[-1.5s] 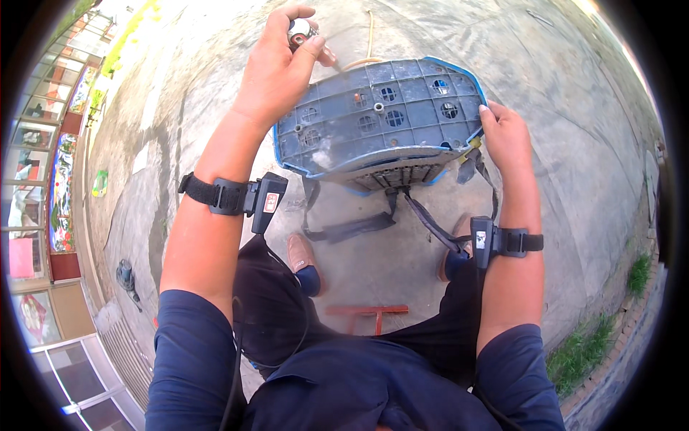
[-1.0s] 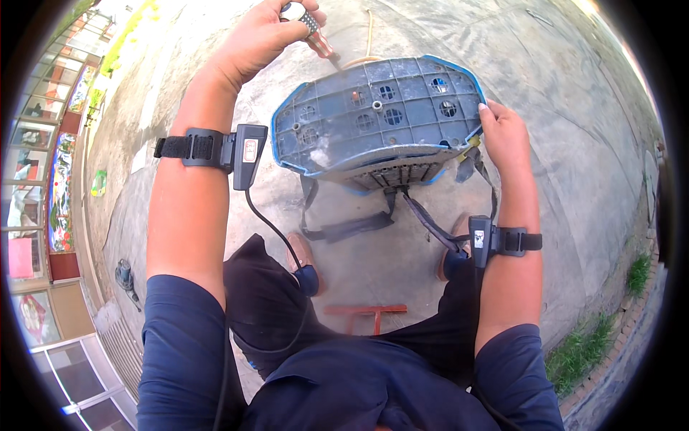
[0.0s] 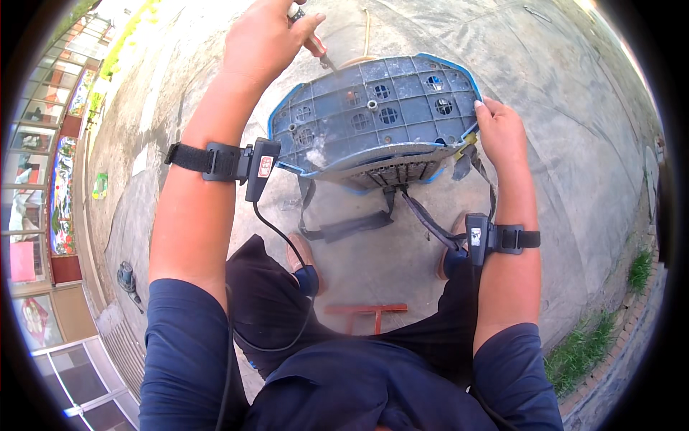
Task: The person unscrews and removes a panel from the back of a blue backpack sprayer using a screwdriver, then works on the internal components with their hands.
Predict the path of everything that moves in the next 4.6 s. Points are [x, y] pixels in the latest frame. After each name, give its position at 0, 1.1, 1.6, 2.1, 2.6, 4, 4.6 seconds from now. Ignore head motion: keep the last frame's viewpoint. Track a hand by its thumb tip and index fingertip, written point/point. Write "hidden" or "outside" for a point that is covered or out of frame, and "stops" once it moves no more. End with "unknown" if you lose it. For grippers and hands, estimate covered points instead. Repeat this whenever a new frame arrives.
red and white screwdriver: [312, 42] [313, 39] [315, 40] [313, 37] [309, 42] [306, 40] [284, 37]
left hand: [304, 22]/outside [310, 21]/[304, 1] [311, 23]/[305, 4] [307, 23]/outside [310, 21]/[294, 4] [297, 33]/[290, 7] [280, 21]/[264, 12]

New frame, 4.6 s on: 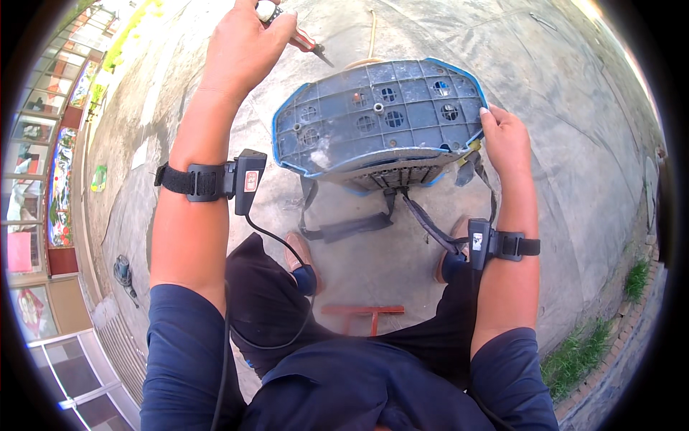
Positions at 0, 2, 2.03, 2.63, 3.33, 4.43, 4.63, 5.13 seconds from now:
red and white screwdriver: [295, 34] hidden hidden hidden [272, 119] [176, 197] [181, 163] [264, 118]
left hand: [291, 18]/[276, 8] [340, 75]/[336, 72] [341, 76]/[337, 72] [341, 77]/[336, 72] [312, 62]/[302, 61] [168, 161]/[160, 140] [174, 127]/[170, 100] [268, 99]/[263, 67]
right hand: [484, 112]/[483, 110] [482, 111]/[480, 112] [482, 111]/[480, 113] [482, 111]/[480, 110] [480, 112]/[480, 108] [302, 97]/[312, 78] [474, 97]/[483, 83] [484, 118]/[484, 112]

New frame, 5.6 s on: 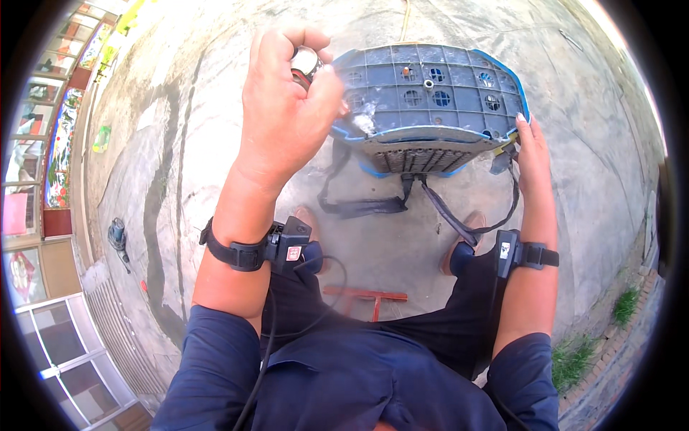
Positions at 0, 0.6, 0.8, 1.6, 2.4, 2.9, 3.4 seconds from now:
red and white screwdriver: [319, 80] [323, 90] [327, 93] [333, 82] [339, 82] [338, 85] [331, 84]
left hand: [324, 70]/[321, 43] [316, 96]/[328, 65] [316, 98]/[337, 63] [343, 97]/[346, 47] [351, 95]/[347, 37] [349, 98]/[347, 40] [336, 95]/[339, 49]
right hand: [519, 114]/[514, 109] [521, 115]/[518, 111] [524, 113]/[528, 104] [429, 133]/[432, 125] stops

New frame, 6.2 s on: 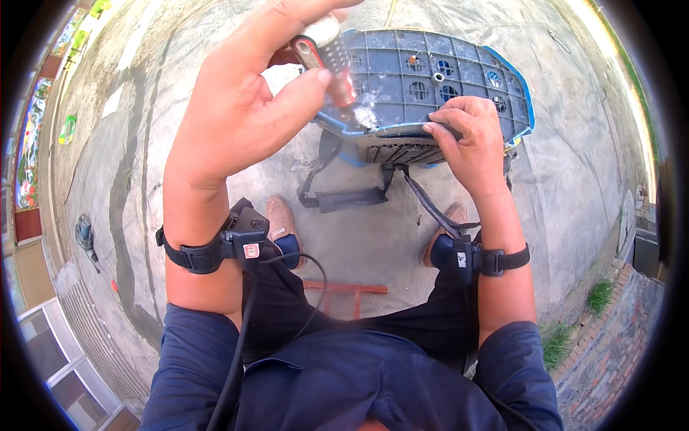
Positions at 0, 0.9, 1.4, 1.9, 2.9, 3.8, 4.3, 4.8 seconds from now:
red and white screwdriver: [333, 67] [332, 62] [324, 64] [320, 67] [297, 49] [367, 64] [249, 78] [303, 140]
white fluffy wad: [366, 115] [366, 115] [366, 115] [366, 115] [351, 107] [427, 120] [436, 117] [437, 120]
left hand: [342, 71]/[343, 3] [325, 72]/[319, 0] [313, 70]/[316, 1] [319, 27]/outside [279, 30]/outside [347, 40]/[323, 13] [261, 20]/[250, 3] [423, 126]/[423, 111]

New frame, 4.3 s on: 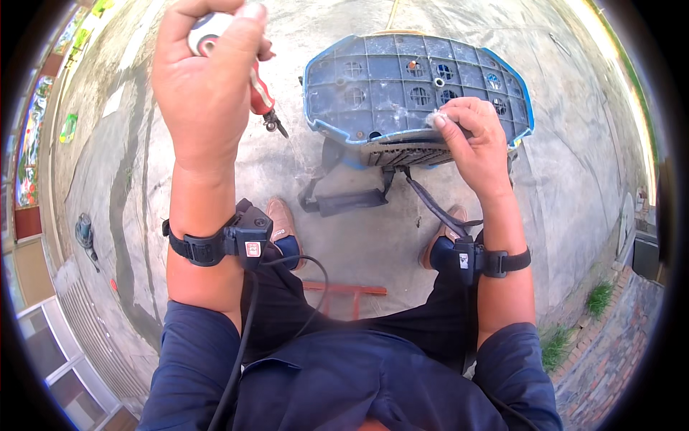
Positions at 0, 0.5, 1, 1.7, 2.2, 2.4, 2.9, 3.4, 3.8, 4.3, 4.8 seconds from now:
red and white screwdriver: [248, 82] [302, 143] [233, 37] [198, 77] [199, 115] [214, 73] hidden hidden hidden hidden hidden
white fluffy wad: [435, 120] [437, 123] [262, 20] [213, 71] [261, 168] [261, 168] [261, 168] [261, 168] [261, 168] [261, 168] hidden
left hand: [260, 23]/[249, 7] [422, 130]/[423, 114] [263, 30]/[251, 28] [213, 72]/[203, 77] [204, 65]/[194, 55] [207, 40]/[213, 18] [357, 124]/[361, 119] [352, 127]/[359, 121] [355, 127]/[363, 116] [317, 106]/[309, 94] [317, 108]/[311, 98]
right hand: [439, 123]/[442, 118] [438, 125]/[440, 120] [436, 125]/[438, 119] [437, 125]/[440, 119] [438, 125]/[440, 117] [438, 126]/[439, 119] [437, 126]/[438, 116] [436, 126]/[438, 117] [435, 125]/[437, 116] [436, 126]/[438, 117] [378, 136]/[381, 132]

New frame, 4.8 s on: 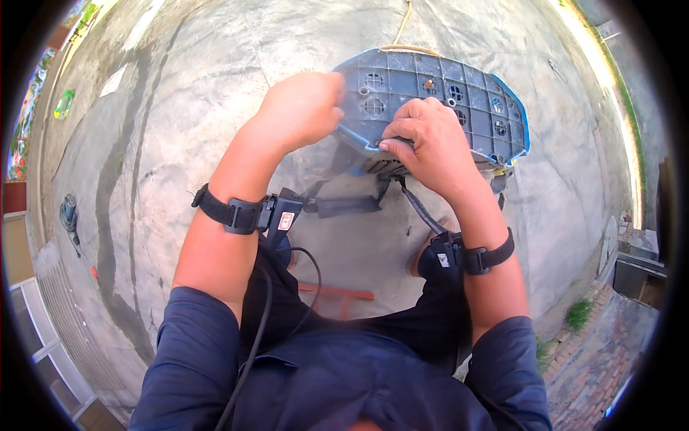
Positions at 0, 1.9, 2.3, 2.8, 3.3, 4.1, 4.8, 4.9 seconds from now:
red and white screwdriver: hidden hidden hidden hidden hidden [378, 65] [496, 99] [496, 98]
small metal screw: [378, 143] [374, 143] [372, 143] [365, 105] [402, 49] hidden hidden hidden
left hand: [334, 111]/[329, 101] [338, 113]/[335, 102] [338, 114]/[335, 103] [336, 113]/[336, 100] [335, 112]/[333, 103] [406, 32]/[404, 4] [514, 91]/[514, 71] [514, 94]/[513, 72]
right hand: [391, 145]/[394, 141] [385, 133]/[389, 133] [384, 133]/[390, 134] [381, 104]/[379, 95] [408, 57]/[416, 52] [468, 154]/[479, 133] stops

